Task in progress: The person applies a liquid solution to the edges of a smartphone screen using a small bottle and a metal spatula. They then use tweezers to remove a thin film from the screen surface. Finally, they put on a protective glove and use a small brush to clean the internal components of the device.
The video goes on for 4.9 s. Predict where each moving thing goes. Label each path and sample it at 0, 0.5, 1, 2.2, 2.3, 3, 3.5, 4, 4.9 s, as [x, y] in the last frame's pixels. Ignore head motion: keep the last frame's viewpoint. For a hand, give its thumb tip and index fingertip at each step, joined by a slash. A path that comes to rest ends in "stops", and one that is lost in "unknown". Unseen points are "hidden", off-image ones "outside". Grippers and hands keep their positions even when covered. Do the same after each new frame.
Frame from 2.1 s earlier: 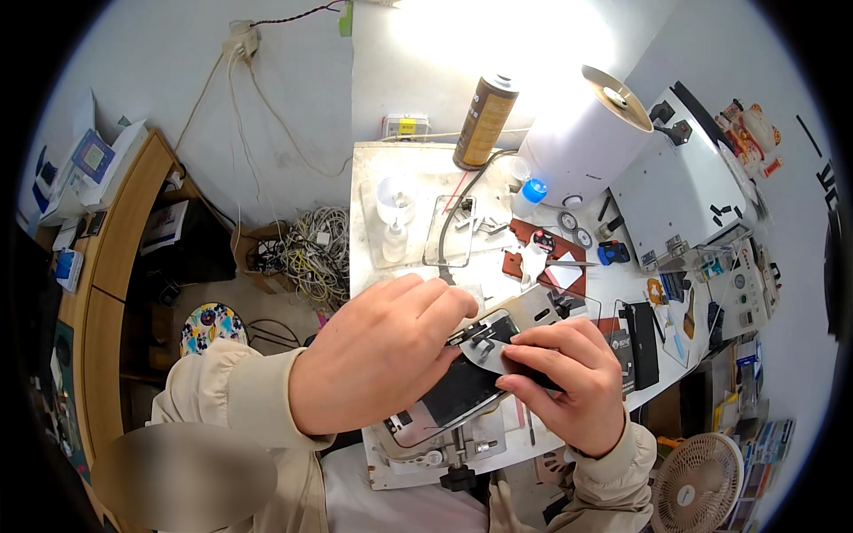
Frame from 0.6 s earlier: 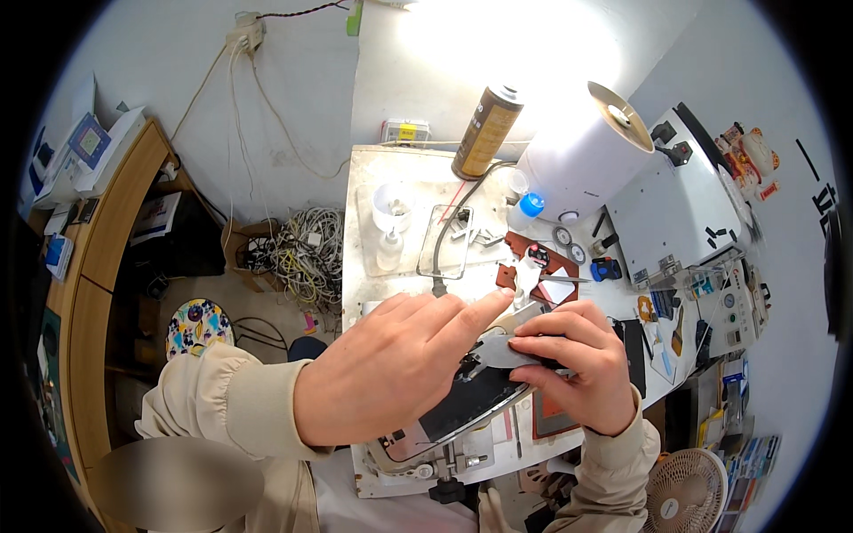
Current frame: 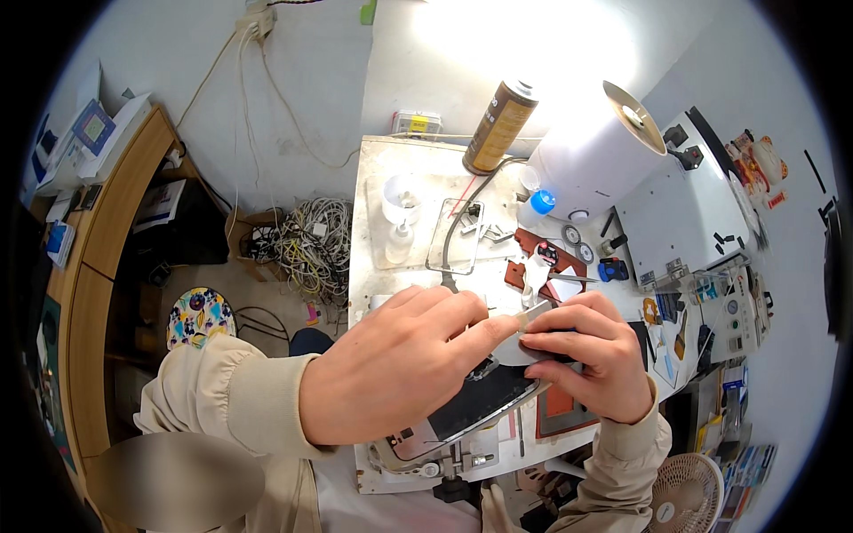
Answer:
metal spatula with blue-black handle: [533, 352] [530, 361] [529, 358] [525, 359] [526, 359] [525, 358] [524, 358] [524, 356] [517, 359]
left hand: [454, 362]/[521, 312] [458, 361]/[528, 286] stops

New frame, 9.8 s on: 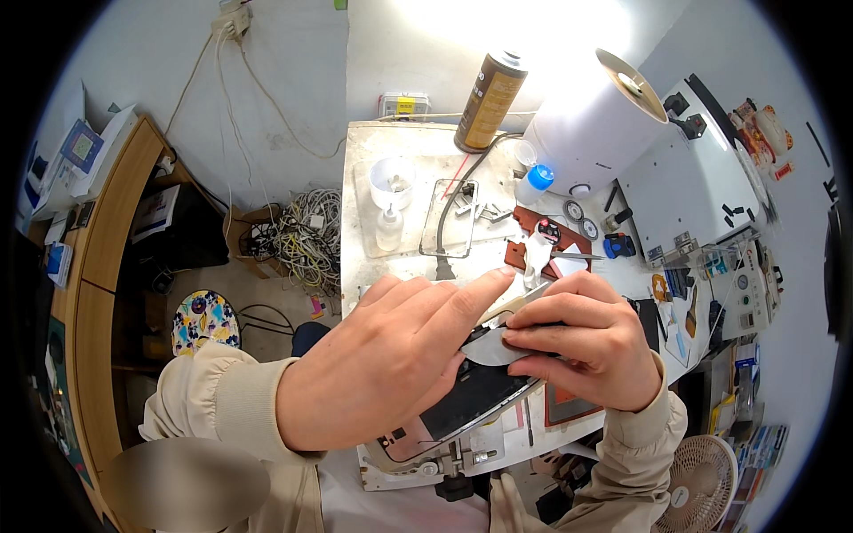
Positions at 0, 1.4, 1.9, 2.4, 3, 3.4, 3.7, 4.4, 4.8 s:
metal spatula with blue-black handle: [514, 348] [522, 343] [525, 341] [565, 341] [558, 373] stops
small translucent needle-tip bottle: [389, 228] [389, 228] [389, 228] [389, 228] [375, 205] [623, 392] [616, 357] [568, 359] [568, 367]
left hand: [444, 358]/[513, 270] [435, 358]/[493, 274] [440, 341]/[507, 263] [403, 266]/[422, 191] [383, 225]/[386, 151] [567, 394]/[648, 257] [444, 353]/[506, 260] [441, 334]/[511, 260] [444, 333]/[509, 259]
right hand: [515, 372]/[516, 338] [531, 364]/[534, 329] [535, 356]/[538, 325] [559, 356]/[570, 328] [562, 364]/[571, 351] [550, 384]/[634, 297] [565, 353]/[600, 302] [545, 346]/[530, 311] [543, 349]/[528, 309]

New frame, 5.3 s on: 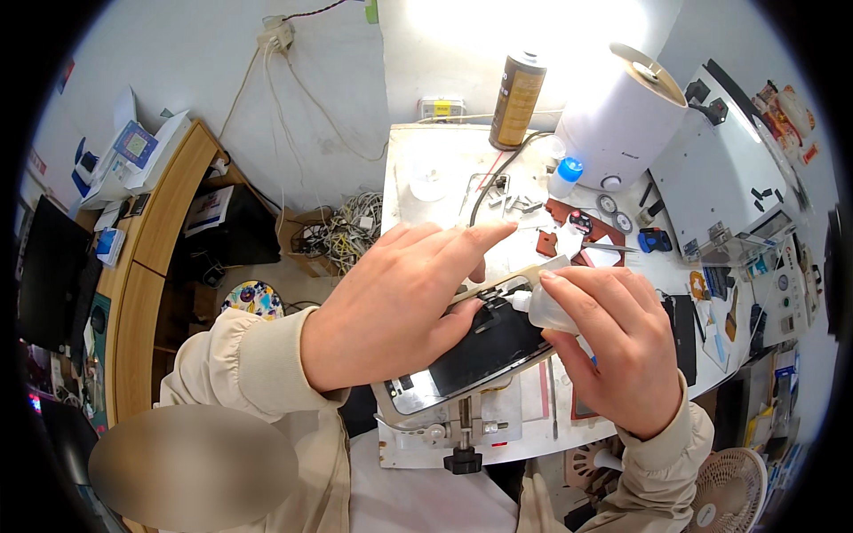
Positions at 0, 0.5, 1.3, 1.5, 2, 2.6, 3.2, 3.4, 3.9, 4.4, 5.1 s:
metal spatula with blue-black handle: [588, 364] [588, 364] [588, 364] [588, 364] [592, 364] [558, 317] [543, 304] [540, 301] [539, 297] stops
small translucent needle-tip bottle: [553, 306] [654, 277] [649, 269] [644, 262] stops
left hand: [464, 302]/[517, 223] [448, 308]/[497, 222] [464, 312]/[516, 232] stops
right hand: [557, 336]/[552, 277] [643, 300]/[659, 242] [654, 270]/[677, 254] [641, 298]/[657, 279] [584, 366]/[588, 343] [568, 349]/[557, 309] [549, 334]/[539, 299] [552, 330]/[536, 297] [559, 327]/[537, 295] stops

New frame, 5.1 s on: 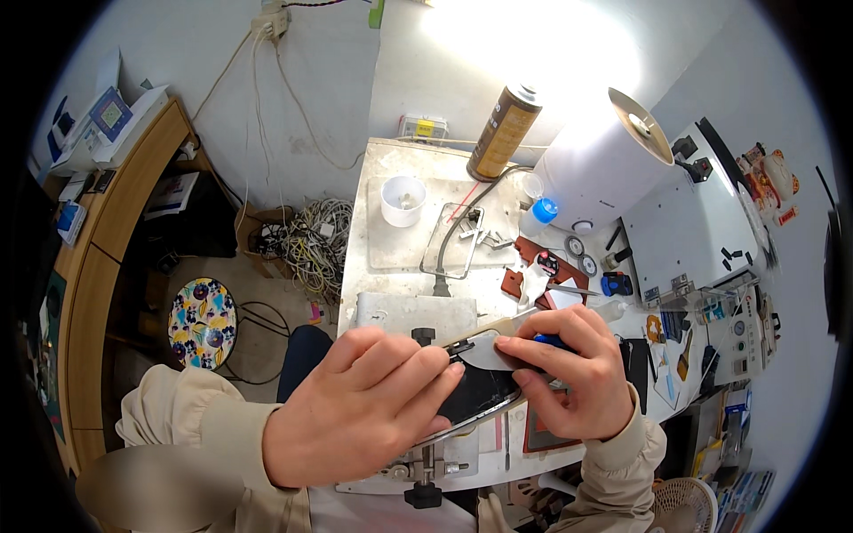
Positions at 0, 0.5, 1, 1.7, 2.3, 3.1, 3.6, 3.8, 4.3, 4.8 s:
metal spatula with blue-black handle: [512, 352] [494, 348] [474, 346] [452, 338] [447, 335] [447, 337] [449, 340] [448, 339] [452, 348] [450, 388]
left hand: [422, 433]/[452, 376] [427, 440]/[450, 377] [433, 441]/[449, 380] [438, 444]/[450, 380] stops

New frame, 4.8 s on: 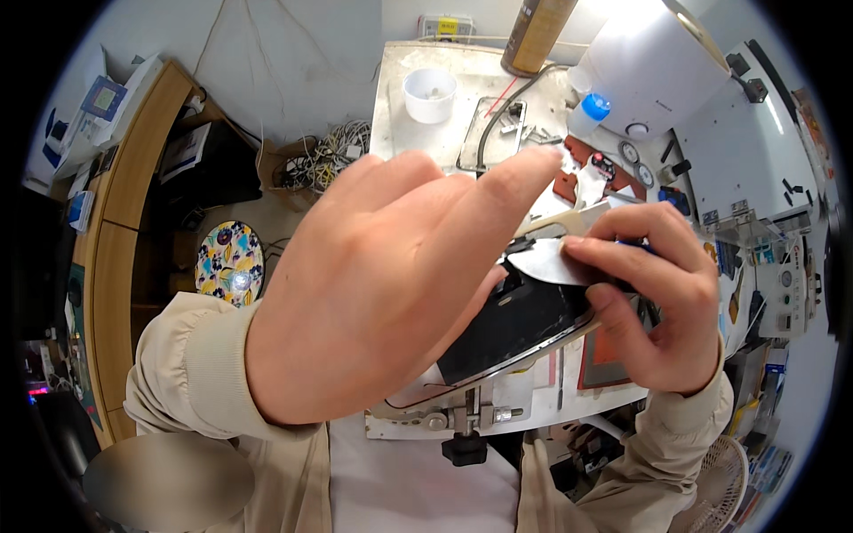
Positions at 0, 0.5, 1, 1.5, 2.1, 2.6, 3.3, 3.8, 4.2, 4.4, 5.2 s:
left hand: [454, 266]/[550, 162] [452, 248]/[561, 162] [450, 244]/[564, 164] [454, 247]/[564, 165] [458, 244]/[572, 166] [456, 244]/[569, 168] [454, 249]/[562, 166] [453, 249]/[558, 166] [449, 254]/[556, 167] [452, 258]/[556, 171] [438, 243]/[538, 154]
right hand: [606, 295]/[582, 249] [614, 294]/[590, 249] [620, 289]/[593, 245] [617, 288]/[591, 244] [607, 300]/[584, 258] [602, 303]/[581, 256] [596, 308]/[577, 259] [592, 307]/[578, 258] [589, 305]/[574, 260] stops

